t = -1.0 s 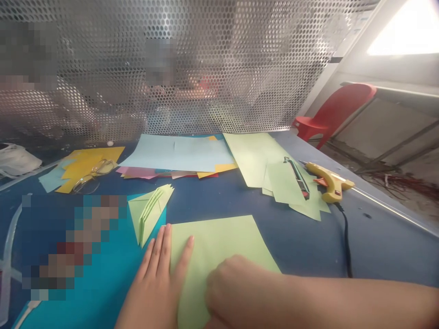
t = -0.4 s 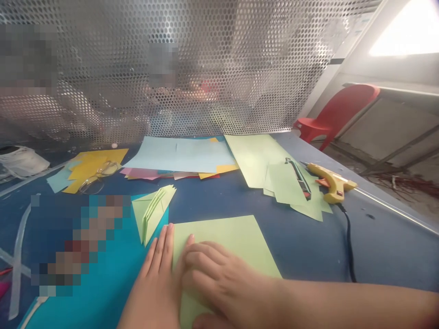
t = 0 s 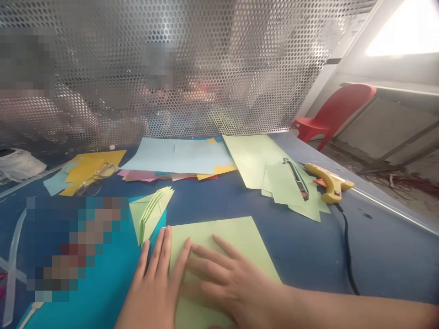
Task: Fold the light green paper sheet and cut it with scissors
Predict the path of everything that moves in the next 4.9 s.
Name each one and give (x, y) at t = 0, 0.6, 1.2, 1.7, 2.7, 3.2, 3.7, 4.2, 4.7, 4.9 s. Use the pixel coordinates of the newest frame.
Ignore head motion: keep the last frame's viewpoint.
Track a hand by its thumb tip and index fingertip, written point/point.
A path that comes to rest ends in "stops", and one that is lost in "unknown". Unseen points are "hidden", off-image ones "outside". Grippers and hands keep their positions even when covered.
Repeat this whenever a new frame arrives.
folded light green paper sheet: (218, 268) (214, 268) (214, 266) (214, 266) (219, 282) (273, 306) (232, 263) stops
left hand: (202, 318)/(192, 240) (210, 321)/(224, 266) (205, 327)/(244, 328) outside unknown
right hand: outside/(176, 291) outside/(211, 288) (286, 317)/(241, 292) (328, 203)/(331, 192) (304, 328)/(283, 320) (286, 265)/(271, 256) (239, 222)/(236, 215) (223, 228)/(214, 217) (242, 218)/(225, 216) (261, 215)/(235, 215)

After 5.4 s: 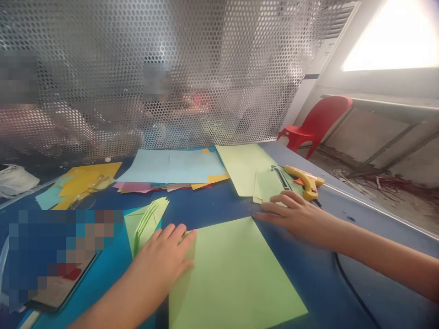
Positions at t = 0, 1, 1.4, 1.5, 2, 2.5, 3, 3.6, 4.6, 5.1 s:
green and black utility knife: (283, 181) (283, 181) (283, 181) (283, 181) (283, 181) (283, 181) (283, 181) (284, 181) (279, 171) (275, 184)
left hand: (183, 259)/(191, 238) (211, 327)/(216, 259) (212, 327)/(217, 260) (211, 328)/(218, 262) (204, 308)/(218, 262) (214, 316)/(219, 262) outside/(208, 252) (187, 258)/(187, 233) unknown
right hand: (266, 224)/(256, 216) (228, 236)/(218, 229) (218, 236)/(207, 229) (213, 237)/(202, 230) (196, 239)/(185, 232) (186, 244)/(173, 239) (205, 238)/(194, 234) (276, 187)/(279, 178) (272, 179)/(271, 175) (275, 195)/(264, 182)

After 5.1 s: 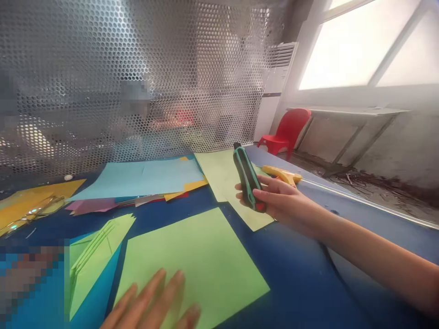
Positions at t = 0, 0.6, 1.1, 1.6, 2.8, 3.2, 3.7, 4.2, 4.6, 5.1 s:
folded light green paper sheet: hidden (186, 268) (183, 260) (183, 260) (199, 272) (192, 254) (196, 255) stops
green and black utility knife: (248, 178) (248, 187) (244, 185) (246, 190) (264, 191) (266, 194) (277, 198) (279, 213) (296, 245) (297, 250)
right hand: (249, 190)/(239, 180) (245, 187)/(235, 187) (245, 201)/(234, 187) (245, 188)/(239, 197) (253, 180)/(246, 183) (249, 179)/(246, 189) (277, 198)/(256, 190) (267, 208)/(246, 198) (295, 268)/(270, 240) (292, 268)/(276, 254)

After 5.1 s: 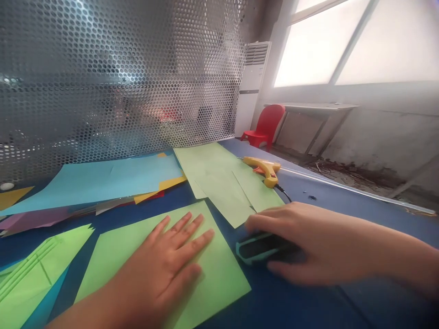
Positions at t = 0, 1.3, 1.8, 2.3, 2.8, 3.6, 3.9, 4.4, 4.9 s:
green and black utility knife: (278, 244) (294, 264) (300, 279) (305, 273) (311, 267) (312, 265) stops
left hand: (210, 268)/(215, 233) (214, 300)/(230, 261) (215, 298)/(229, 259) (216, 298)/(231, 261) (217, 302)/(232, 264) (218, 296)/(232, 260) stops
right hand: (274, 264)/(257, 249) (270, 290)/(270, 268) (279, 307)/(270, 278) unknown

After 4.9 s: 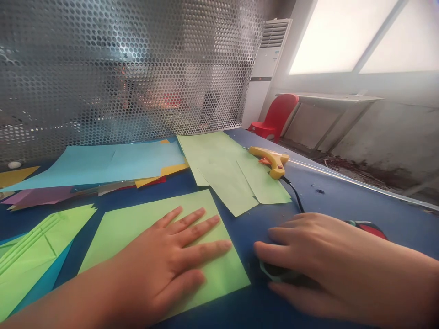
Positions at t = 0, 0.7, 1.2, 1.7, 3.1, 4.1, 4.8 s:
green and black utility knife: (316, 255) (324, 261) (328, 267) (329, 270) (324, 274) (322, 273) (313, 266)
right hand: (268, 275)/(279, 276) (266, 274)/(272, 276) (262, 275)/(269, 276) (255, 276)/(268, 274) (256, 284)/(269, 280) (257, 285)/(265, 279) (251, 288)/(248, 266)

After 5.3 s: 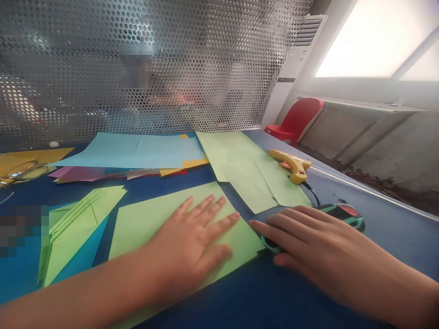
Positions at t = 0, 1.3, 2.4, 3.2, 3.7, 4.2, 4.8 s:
green and black utility knife: (312, 228) (310, 234) (307, 233) (306, 234) (308, 233) (306, 234) (306, 238)
right hand: (274, 250)/(253, 227) (269, 250)/(263, 243) (268, 250)/(263, 242) (266, 251)/(261, 243) (267, 252)/(260, 241) (267, 251)/(260, 244) (264, 253)/(259, 246)

